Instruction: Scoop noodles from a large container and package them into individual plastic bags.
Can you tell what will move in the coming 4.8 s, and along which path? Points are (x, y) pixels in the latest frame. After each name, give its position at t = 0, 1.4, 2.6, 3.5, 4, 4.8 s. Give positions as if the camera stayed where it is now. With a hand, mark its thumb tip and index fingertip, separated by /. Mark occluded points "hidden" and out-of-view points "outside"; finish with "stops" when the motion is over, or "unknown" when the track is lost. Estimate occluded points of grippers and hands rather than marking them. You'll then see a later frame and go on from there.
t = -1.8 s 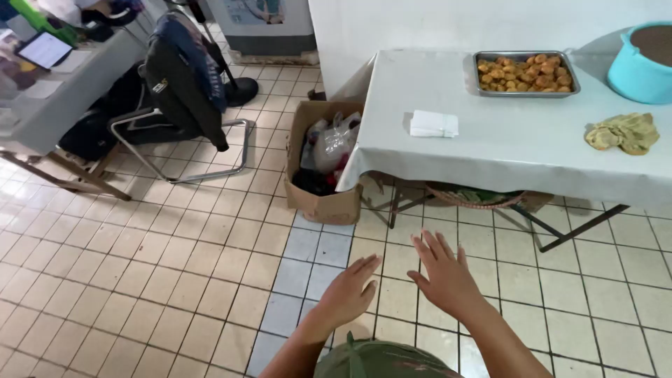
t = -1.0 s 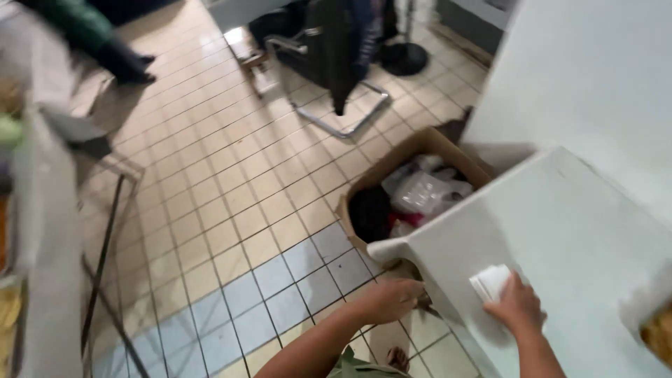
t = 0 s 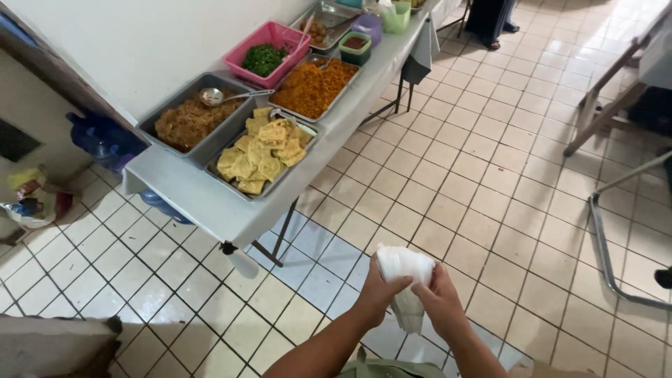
stack of plastic bags: (406, 275) (395, 27) (379, 10) (374, 24) (371, 35) (390, 20)
left hand: (407, 279)/(390, 249) (389, 34)/(383, 43) (394, 36)/(363, 40) (374, 42)/(369, 47) (363, 51)/(364, 58) (374, 44)/(378, 48)
right hand: (414, 283)/(418, 265) (395, 52)/(395, 59) (382, 34)/(380, 41) (384, 32)/(384, 30) (384, 56)/(376, 48) (386, 32)/(375, 48)

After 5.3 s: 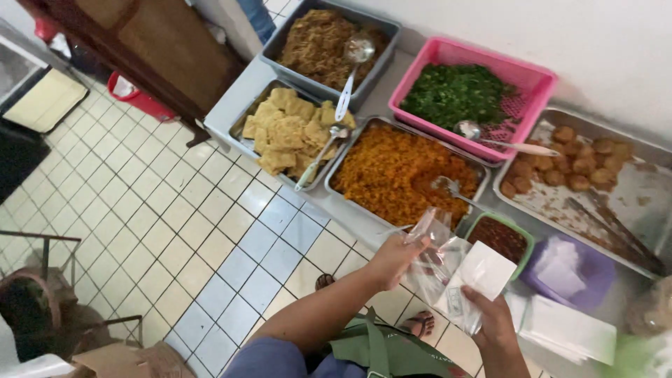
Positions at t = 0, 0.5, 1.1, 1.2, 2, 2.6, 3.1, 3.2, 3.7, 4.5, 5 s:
stack of plastic bags: (478, 281) (327, 195) (260, 103) (264, 103) (225, 69) stops
clear plastic bag: (433, 255) (243, 196) (137, 118) (141, 108) (221, 69) (251, 66) (245, 53) (249, 67) (261, 80) (267, 85) (255, 72)
metal ladle with white handle: (352, 73) (352, 73) (352, 73) (352, 73) (352, 73) (352, 73) (352, 73) (352, 73) (352, 73) (374, 70) (364, 84)
left hand: (427, 239)/(436, 247) (212, 193)/(224, 194) (123, 122)/(135, 120) (126, 111)/(137, 108) (209, 61)/(209, 60) (242, 53)/(243, 59) (234, 59)/(249, 42) (240, 55)/(257, 44) (254, 78)/(265, 68) (262, 79)/(270, 77) (252, 69)/(260, 64)
right hand: (467, 291)/(465, 276) (322, 199)/(323, 191) (256, 102)/(267, 93) (265, 101)/(278, 88) (234, 73)/(240, 71) (264, 73)/(263, 72) (244, 56)/(262, 48) (249, 77)/(261, 64) (301, 70)/(319, 61) (351, 103)/(365, 80) (339, 95)/(358, 90)

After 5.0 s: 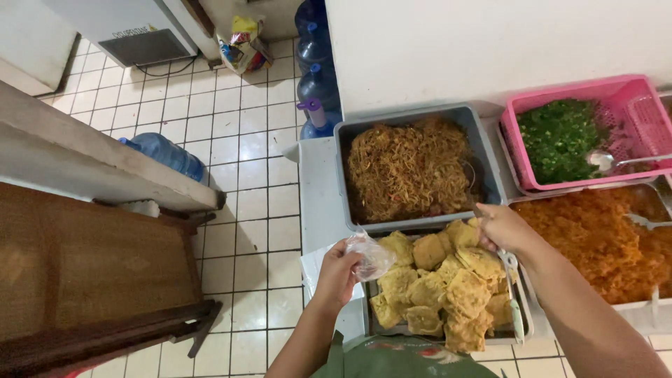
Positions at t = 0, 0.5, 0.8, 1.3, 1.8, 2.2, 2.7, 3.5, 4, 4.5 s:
clear plastic bag: (369, 257) (371, 243) (369, 242) (364, 243) (362, 241) (358, 244) (362, 243) (362, 225) (398, 181) (407, 178)
metal ladle with white handle: (478, 191) (476, 202) (471, 186) (464, 204) (477, 182) (465, 165) (481, 183) (466, 198) (445, 189) (439, 187)
left hand: (360, 257)/(363, 244) (361, 235)/(364, 230) (359, 232)/(360, 231) (354, 233)/(355, 230) (348, 229)/(348, 228) (345, 232)/(348, 230) (348, 231)/(346, 232) (347, 214)/(347, 213) (380, 163)/(385, 169) (379, 150)/(394, 161)
right hand: (483, 224)/(480, 202) (489, 207)/(473, 202) (484, 219)/(481, 195) (470, 213)/(463, 200) (498, 209)/(485, 191) (486, 213)/(476, 188) (498, 221)/(491, 200) (493, 214)/(476, 203) (473, 231)/(459, 206) (467, 247)/(460, 217)

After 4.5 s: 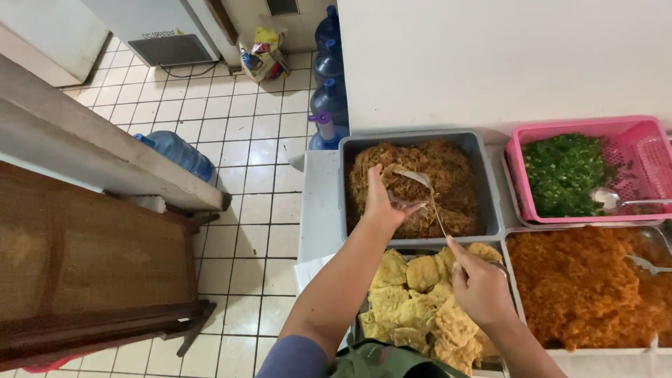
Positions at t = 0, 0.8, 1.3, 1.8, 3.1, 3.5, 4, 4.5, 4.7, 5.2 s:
clear plastic bag: (404, 194) (405, 189) (393, 188) (383, 185) (399, 175) (400, 173) (399, 189) (406, 169) (405, 171) (402, 183)
metal ladle with white handle: (434, 205) (443, 199) (431, 170) (453, 205) (446, 174) (443, 180) (467, 218) stops
left hand: (379, 165)/(394, 176) (372, 159)/(392, 167) (365, 160)/(388, 166) (357, 157)/(377, 162) (370, 145)/(393, 149) (363, 146)/(390, 146) (418, 158)/(419, 154) (385, 143)/(383, 137) (387, 136)/(390, 132) (382, 137)/(390, 129)
right hand: (456, 267)/(451, 236) (462, 263)/(461, 235) (446, 203)/(443, 184) (472, 224)/(461, 211) (476, 235)/(469, 206) (462, 249)/(461, 215) (442, 167)/(439, 143) (433, 139)/(433, 135) (437, 138)/(436, 141) (410, 146)/(423, 122)

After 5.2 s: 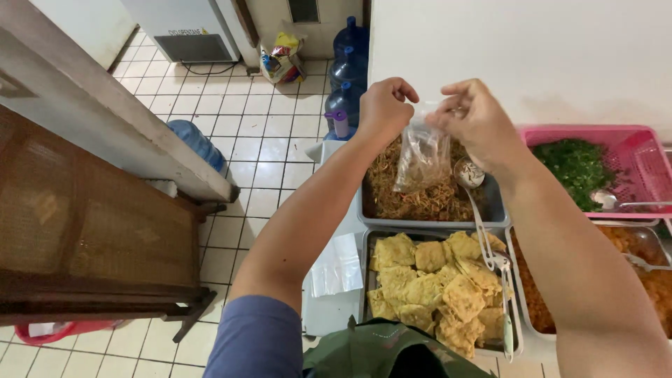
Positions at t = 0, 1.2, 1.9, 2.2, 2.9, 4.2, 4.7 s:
clear plastic bag: (422, 152) (421, 167) (412, 194) (403, 173) (406, 182) hidden hidden
clear plastic bag: hidden hidden hidden hidden hidden (405, 212) (395, 229)
left hand: (407, 112)/(414, 104) (433, 156)/(437, 150) (404, 155)/(409, 119) (390, 138)/(377, 119) (398, 189)/(393, 154) (395, 205)/(392, 202) (382, 212)/(381, 212)
right hand: (434, 115)/(446, 97) (435, 196)/(419, 216) (419, 157)/(422, 154) (403, 156)/(402, 147) (415, 171)/(417, 164) (418, 203)/(419, 206) (397, 235)/(400, 230)

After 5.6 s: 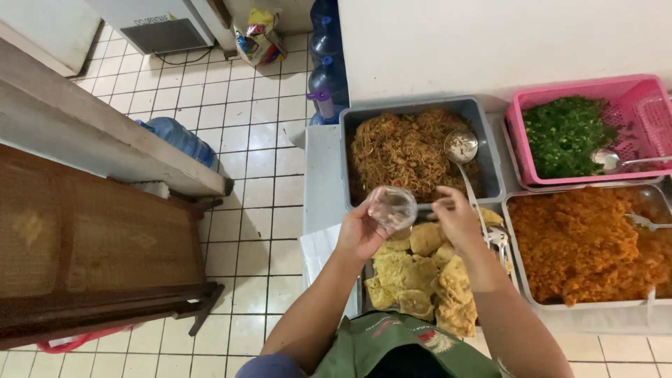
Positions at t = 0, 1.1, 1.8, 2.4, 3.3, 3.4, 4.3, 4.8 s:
clear plastic bag: (393, 209) (381, 197) (383, 183) (396, 149) (392, 162) (399, 161) (369, 168) (357, 229)
metal ladle with white handle: (468, 181) (464, 175) (489, 163) (440, 148) (465, 181) (460, 186) stops
left hand: (369, 199)/(382, 191) (372, 197)/(372, 177) (375, 181)/(374, 161) (368, 136)/(383, 123) (373, 143)/(379, 139) (383, 143)/(388, 139) (374, 152)/(340, 78) (370, 200)/(378, 199)
right hand: (434, 204)/(439, 191) (483, 212)/(478, 216) (512, 202)/(500, 198) (483, 221)/(469, 202) (449, 175)/(454, 170) (419, 156)/(411, 159) (375, 122)/(371, 119) (379, 203)/(355, 176)

